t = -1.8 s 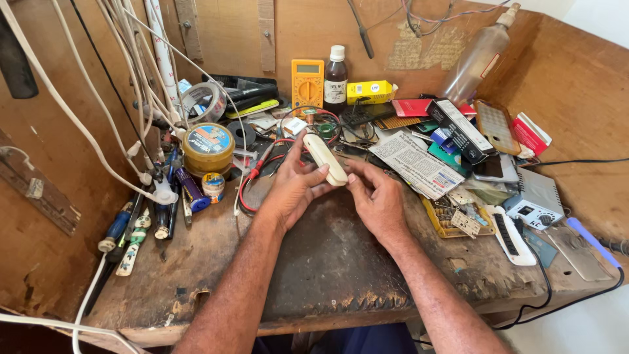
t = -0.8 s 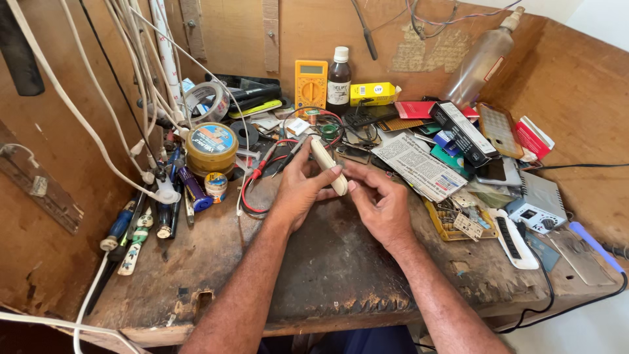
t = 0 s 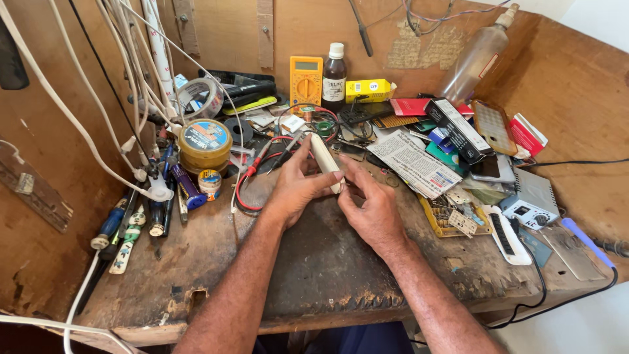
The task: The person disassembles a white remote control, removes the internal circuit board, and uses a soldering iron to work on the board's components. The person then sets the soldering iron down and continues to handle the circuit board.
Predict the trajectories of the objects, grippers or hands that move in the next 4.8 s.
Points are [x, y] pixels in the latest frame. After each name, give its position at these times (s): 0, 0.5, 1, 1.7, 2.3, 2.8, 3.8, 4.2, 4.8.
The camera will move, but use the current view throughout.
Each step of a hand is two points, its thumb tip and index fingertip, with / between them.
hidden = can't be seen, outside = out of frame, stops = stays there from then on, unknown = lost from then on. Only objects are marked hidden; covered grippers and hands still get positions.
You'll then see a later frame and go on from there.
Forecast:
white back cover: [328, 163] [327, 164] [330, 165] [330, 167] [329, 170] [330, 170] [334, 179] [331, 170] [329, 167]
white inner housing frame: [324, 164] [324, 165] [327, 166] [327, 168] [326, 172] [327, 173] [331, 180] [329, 172] [325, 170]
left hand: [339, 176]/[310, 137] [337, 178]/[312, 138] [332, 173]/[317, 139] [329, 167]/[319, 141] [329, 164]/[326, 140] [328, 164]/[327, 143] [332, 168]/[330, 144] [331, 167]/[320, 143] [330, 165]/[315, 140]
right hand: [343, 190]/[345, 155] [347, 182]/[343, 168] [332, 164]/[330, 153] [329, 160]/[324, 134] [325, 153]/[320, 139] [325, 153]/[321, 140] [326, 145]/[325, 142] [337, 157]/[334, 152] [339, 173]/[336, 163]

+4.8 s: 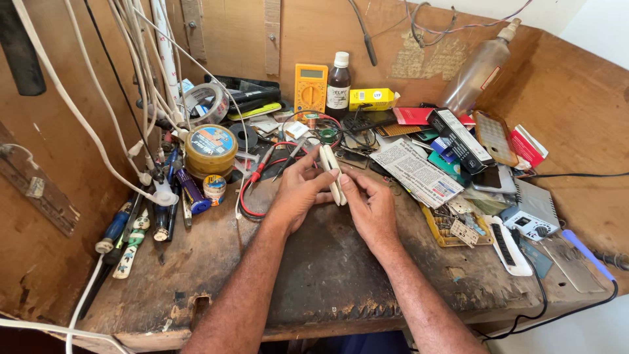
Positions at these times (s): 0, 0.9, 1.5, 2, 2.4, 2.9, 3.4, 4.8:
white back cover: [334, 174] [314, 161] [383, 168] [426, 165] stops
white inner housing frame: [329, 176] [341, 183] [343, 183] [340, 183] [340, 181] [343, 178] [331, 171] [341, 176]
left hand: [335, 171]/[320, 146] [306, 154]/[307, 166] [329, 168]/[328, 164] [326, 175]/[326, 164] [319, 171]/[324, 162] [321, 173]/[324, 166] [337, 170]/[320, 150] [336, 168]/[344, 155]
right hand: [344, 180]/[341, 170] [352, 176]/[355, 176] [386, 174]/[380, 176] [418, 176]/[439, 165] [333, 194]/[353, 180] [341, 191]/[353, 184] [332, 198]/[343, 180] [351, 180]/[365, 155]

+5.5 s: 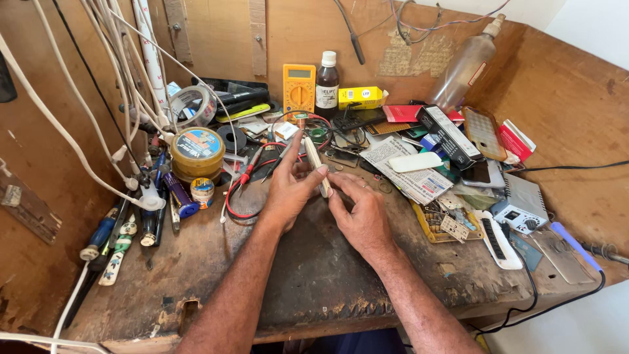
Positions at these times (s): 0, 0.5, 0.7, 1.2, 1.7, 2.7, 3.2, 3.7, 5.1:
white inner housing frame: [317, 167] [316, 169] [318, 169] [321, 171] [319, 170] [325, 163] [344, 167] hidden [322, 171]
white front cover with keypad: [314, 168] [313, 170] [315, 170] [317, 172] [315, 172] [313, 171] [305, 159] [351, 186] [411, 162]
green circuit board with screen: hidden hidden hidden hidden hidden hidden [344, 167] hidden [322, 170]
left hand: [325, 170]/[299, 130] [323, 170]/[305, 136] [323, 170]/[308, 135] [327, 175]/[307, 135] [327, 179]/[307, 137] [318, 179]/[303, 140] [297, 162]/[296, 152] [339, 185]/[336, 179] [318, 173]/[315, 162]
right hand: [332, 192]/[330, 175] [330, 194]/[327, 173] [331, 194]/[326, 172] [331, 189]/[328, 172] [333, 190]/[331, 172] [341, 181]/[338, 166] [367, 176]/[358, 167] [363, 182]/[357, 166] [338, 182]/[336, 175]

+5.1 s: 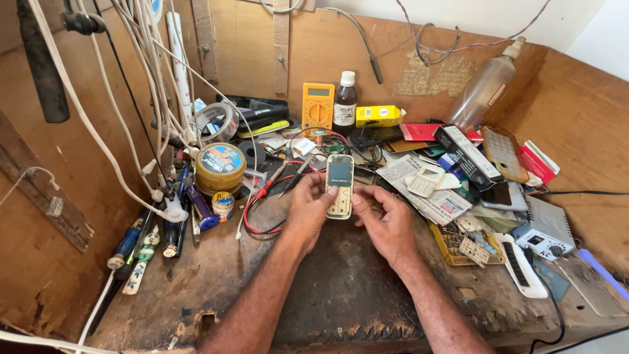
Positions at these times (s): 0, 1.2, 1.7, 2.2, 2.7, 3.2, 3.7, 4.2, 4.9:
white inner housing frame: [339, 187] [348, 200] [354, 205] stops
green circuit board with screen: [339, 186] [349, 199] [356, 205] stops
left hand: [335, 188]/[332, 177] [343, 196]/[343, 181] [356, 219]/[357, 186] [360, 223]/[359, 182] [355, 223]/[354, 182] stops
right hand: [355, 198]/[353, 191] [380, 188]/[377, 191] [386, 193]/[384, 193] [526, 236]/[535, 226] [537, 240]/[539, 232] [550, 242]/[544, 230] [553, 263]/[565, 263] [550, 269]/[573, 262] [548, 262]/[567, 259]

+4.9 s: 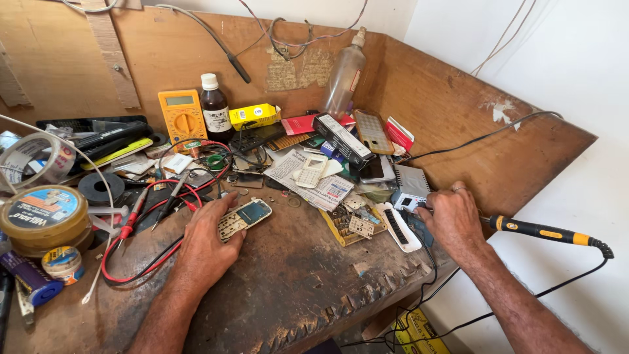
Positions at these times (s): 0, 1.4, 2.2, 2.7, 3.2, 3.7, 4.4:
white inner housing frame: [243, 219] [243, 218] [245, 218] [223, 202] [207, 194] [226, 201] [236, 198]
green circuit board with screen: [244, 218] [245, 217] [247, 217] [227, 200] [211, 193] [226, 197] [211, 205]
left hand: [242, 232]/[232, 193] [249, 230]/[234, 194] [250, 229]/[234, 196] [232, 210]/[208, 184] [222, 203]/[219, 185] [221, 204]/[209, 189] [208, 207]/[216, 195]
right hand: [419, 216]/[430, 209] [416, 208]/[430, 212] [417, 209]/[431, 210] [376, 190]/[385, 186] [224, 197]/[215, 201] [241, 189]/[233, 197] [247, 184]/[244, 191]

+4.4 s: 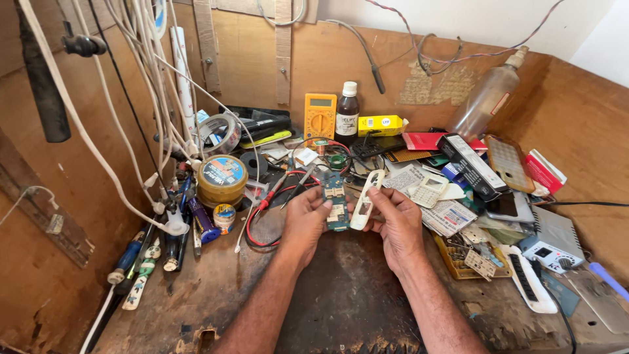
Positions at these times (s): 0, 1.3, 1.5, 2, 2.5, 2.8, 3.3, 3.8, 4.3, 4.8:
white inner housing frame: [367, 200] [430, 192] [438, 188] [437, 193] [444, 198] stops
green circuit board with screen: [335, 201] [341, 194] [341, 195] [341, 196] [343, 196] [347, 198] [348, 200] [351, 201] [353, 200] [358, 202]
left hand: [333, 201]/[341, 193] [338, 205]/[340, 180] [337, 206]/[341, 184] [334, 207]/[343, 185] [334, 201]/[345, 189] [338, 201]/[350, 191] [341, 204]/[351, 192] [342, 205]/[351, 194] [343, 205]/[353, 193] [350, 203]/[358, 194]
right hand: [375, 189]/[369, 195] [434, 192]/[465, 185] [422, 195]/[464, 183] [413, 199]/[454, 179] [391, 193]/[399, 179] [370, 200]/[369, 188] [365, 203]/[363, 190] [366, 203]/[366, 190] [367, 202]/[368, 191] [373, 195]/[373, 186]

